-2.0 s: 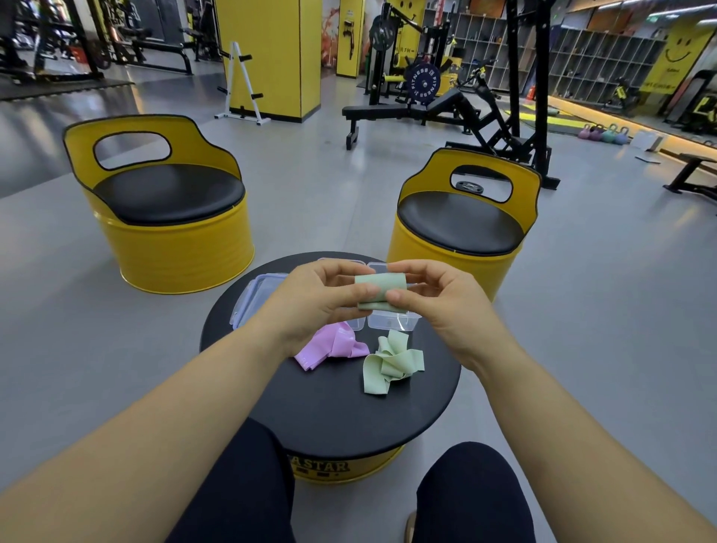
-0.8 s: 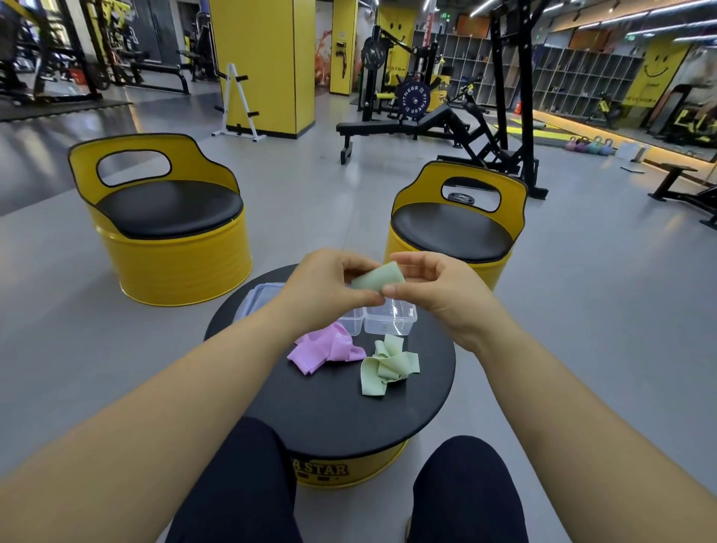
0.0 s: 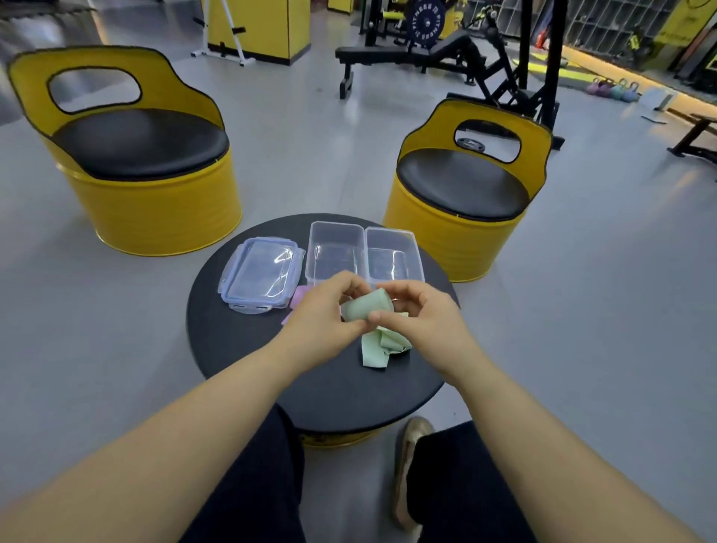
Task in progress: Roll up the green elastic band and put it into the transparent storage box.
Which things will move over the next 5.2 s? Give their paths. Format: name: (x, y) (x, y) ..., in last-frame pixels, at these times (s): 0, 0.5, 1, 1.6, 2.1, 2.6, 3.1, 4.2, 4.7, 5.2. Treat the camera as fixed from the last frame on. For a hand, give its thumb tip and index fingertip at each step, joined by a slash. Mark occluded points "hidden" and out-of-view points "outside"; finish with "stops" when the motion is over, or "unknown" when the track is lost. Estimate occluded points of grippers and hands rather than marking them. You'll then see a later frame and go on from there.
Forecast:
green elastic band: (366, 306) (371, 282) (338, 305) (340, 293) (373, 280) (427, 276) (433, 269) (384, 277) (380, 278) (378, 279)
left hand: (380, 318)/(375, 297) (318, 275)/(324, 268) (327, 255)/(326, 256) (329, 236)/(331, 235) (345, 269)/(340, 267) (384, 258)/(383, 258) (388, 263)/(387, 263) (375, 287)/(372, 283) stops
right hand: (366, 315)/(372, 288) (373, 287)/(377, 279) (336, 311)/(339, 302) (341, 296)/(342, 291) (374, 283)/(377, 278) (431, 277)/(434, 275) (438, 271)/(440, 268) (380, 283)/(379, 275) (378, 285)/(374, 280) (373, 284)/(372, 281)

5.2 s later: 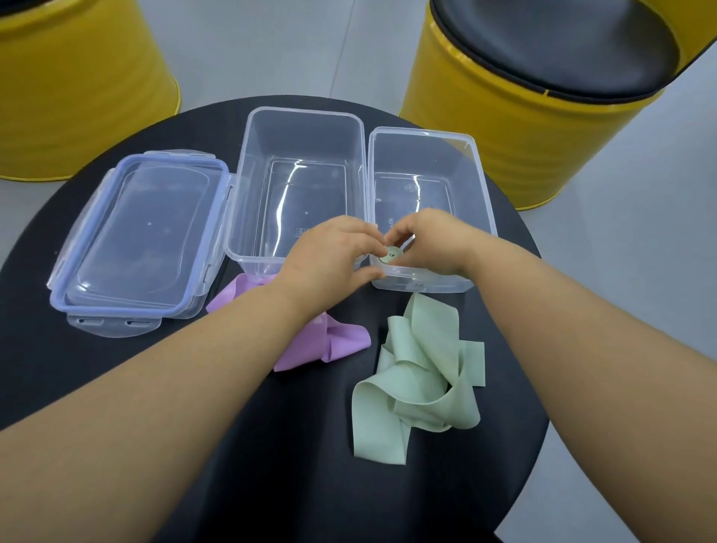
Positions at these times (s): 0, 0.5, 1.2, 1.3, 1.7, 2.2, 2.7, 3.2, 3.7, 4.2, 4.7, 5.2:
green elastic band: (430, 356) (430, 356) (430, 356) (430, 356) (430, 356) (430, 356) (438, 356) (460, 431) (419, 403) (370, 446) (390, 432) (412, 388)
green elastic band: (390, 406) (390, 406) (390, 406) (390, 406) (390, 406) (390, 406) (394, 426) outside (362, 502) (315, 395) (313, 427) (292, 421)
transparent storage box: (427, 202) (430, 202) (434, 200) (435, 200) (437, 200) (448, 200) (468, 246) stops
left hand: (375, 277)/(377, 261) (377, 279)/(378, 263) (375, 273)/(379, 254) (374, 275)/(376, 258) (380, 264)/(382, 243) (385, 272)/(386, 275) (418, 385)/(407, 357) (463, 488)/(458, 450) (311, 406)/(314, 436) (285, 388)/(298, 404) (250, 378)/(289, 369) (198, 365)/(229, 362)
right hand: (382, 262)/(378, 251) (382, 264)/(381, 251) (386, 258)/(391, 258) (390, 255)/(391, 257) (391, 251)/(393, 255) (419, 224)/(416, 227) (448, 345)/(438, 338) (496, 366)/(470, 354) (462, 370)/(447, 356) (381, 440)/(382, 413) (438, 393)/(430, 382) (475, 358)/(481, 374)

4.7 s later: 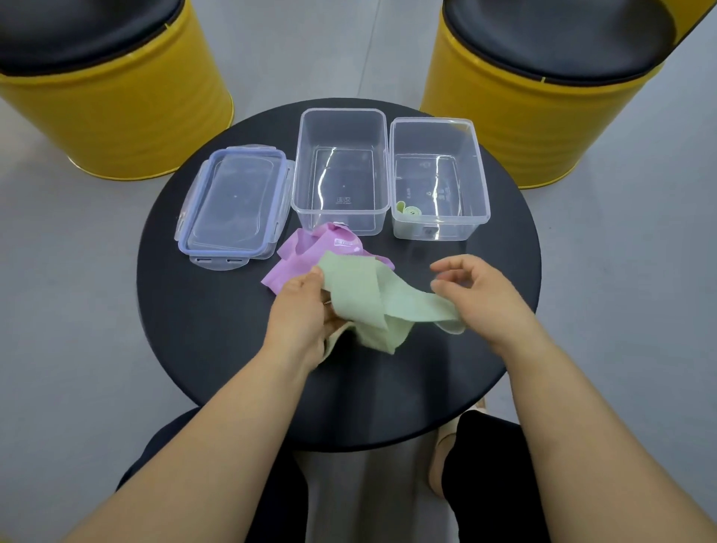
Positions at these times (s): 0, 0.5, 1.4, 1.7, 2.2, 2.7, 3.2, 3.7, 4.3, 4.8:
green elastic band: (403, 302) (415, 270) (474, 315) (502, 269) (516, 260) (477, 433) outside outside outside outside
green elastic band: (356, 293) (346, 279) (341, 334) (345, 335) (335, 404) stops
left hand: (318, 269)/(340, 268) (288, 262)/(306, 258) (297, 243)/(302, 263) (317, 302)/(333, 281) (484, 186)/(500, 234) (668, 189)/(684, 206) unknown
right hand: (432, 275)/(427, 269) (453, 249)/(455, 254) (541, 248)/(541, 247) (600, 160)/(595, 161) (561, 162)/(539, 110) unknown

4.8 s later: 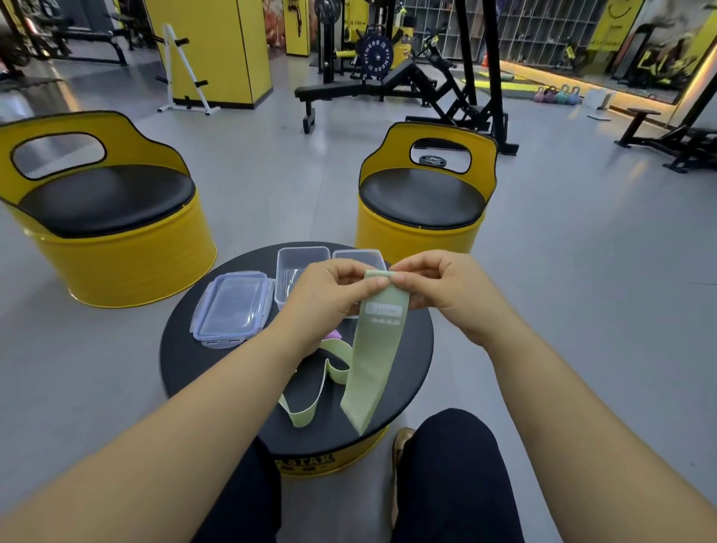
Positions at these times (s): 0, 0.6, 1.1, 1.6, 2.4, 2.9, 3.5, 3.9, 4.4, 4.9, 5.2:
green elastic band: (375, 345) (367, 332) (381, 324) (384, 331) (375, 338) (375, 321) (363, 320) (379, 325) (370, 319) (366, 336) (364, 317)
left hand: (384, 282)/(387, 280) (374, 255)/(376, 252) (379, 259)/(382, 253) (377, 256)/(383, 250) (367, 262)/(384, 254) (376, 256)/(376, 250) (372, 251)/(379, 245) (375, 250)/(379, 241) (372, 260)/(370, 250) (375, 263)/(373, 253) (376, 257)/(374, 244)
right hand: (391, 276)/(387, 273) (384, 257)/(378, 251) (387, 257)/(381, 252) (394, 255)/(388, 249) (383, 261)/(376, 250) (381, 255)/(374, 246) (381, 251)/(373, 249) (385, 247)/(375, 241) (382, 247)/(375, 241) stops

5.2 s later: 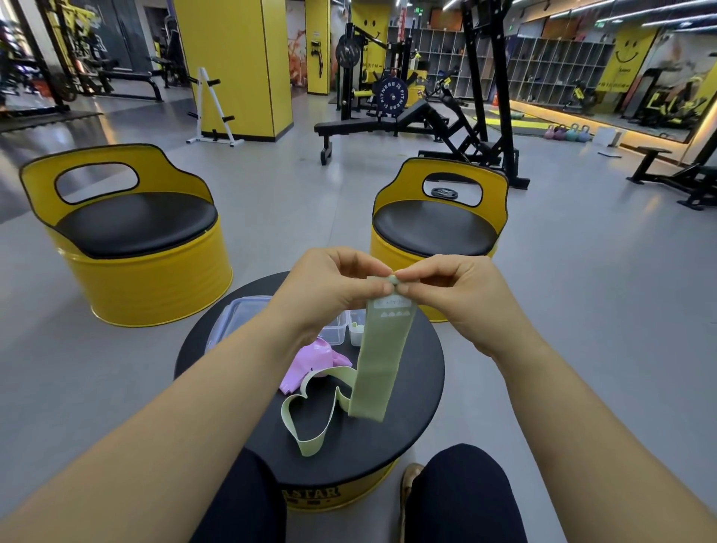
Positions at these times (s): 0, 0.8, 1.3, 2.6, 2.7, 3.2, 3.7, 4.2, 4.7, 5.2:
green elastic band: (381, 347) (401, 347) (382, 351) (387, 336) (386, 336) (377, 335) (374, 339) (362, 372) (371, 358) (371, 358)
left hand: (393, 290)/(392, 278) (398, 285)/(395, 275) (390, 287)/(393, 272) (390, 288)/(390, 268) (393, 284)/(388, 269) (385, 291)/(385, 271) (388, 283)/(384, 276) (388, 329)/(403, 328) (388, 333)/(403, 334) (395, 339)/(408, 340)
right hand: (396, 285)/(392, 274) (400, 277)/(396, 268) (399, 286)/(399, 272) (399, 279)/(395, 268) (402, 281)/(400, 265) (399, 276)/(393, 268) (393, 295)/(397, 273) (397, 363)/(359, 305) (396, 365)/(359, 306) (400, 364)/(375, 307)

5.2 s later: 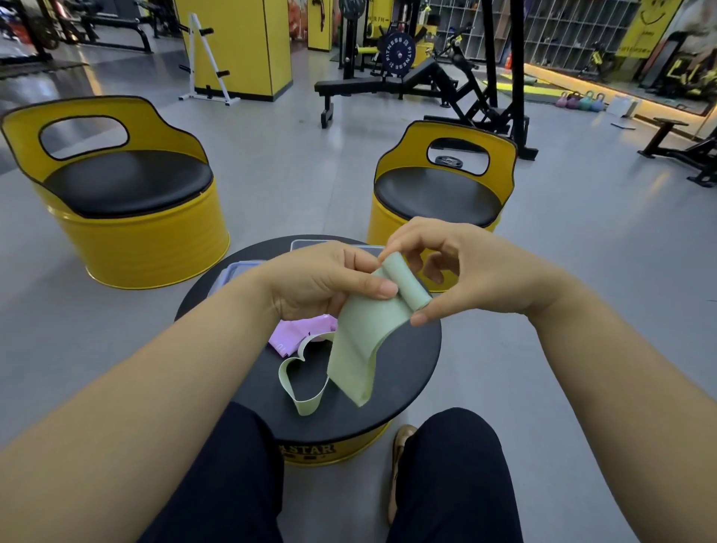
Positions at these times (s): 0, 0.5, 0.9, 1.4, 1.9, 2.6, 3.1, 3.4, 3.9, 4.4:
green elastic band: (372, 318) (366, 311) (381, 290) (388, 291) (390, 300) (392, 291) (384, 289) (390, 290) (384, 289) (375, 282)
left hand: (398, 298)/(411, 301) (394, 262)/(406, 272) (392, 249)/(399, 243) (387, 253)/(396, 228) (390, 247)/(393, 215) (389, 261)/(390, 232) (386, 262)/(386, 240) (385, 267)/(387, 240) (384, 261)/(385, 244) (385, 257)/(394, 257)
right hand: (402, 325)/(377, 266) (399, 278)/(386, 232) (401, 239)/(399, 239) (397, 251)/(401, 227) (399, 249)/(398, 230) (399, 250)/(397, 234) (393, 262)/(398, 232) (398, 252)/(395, 237) (396, 256)/(395, 233) (390, 275)/(396, 248)

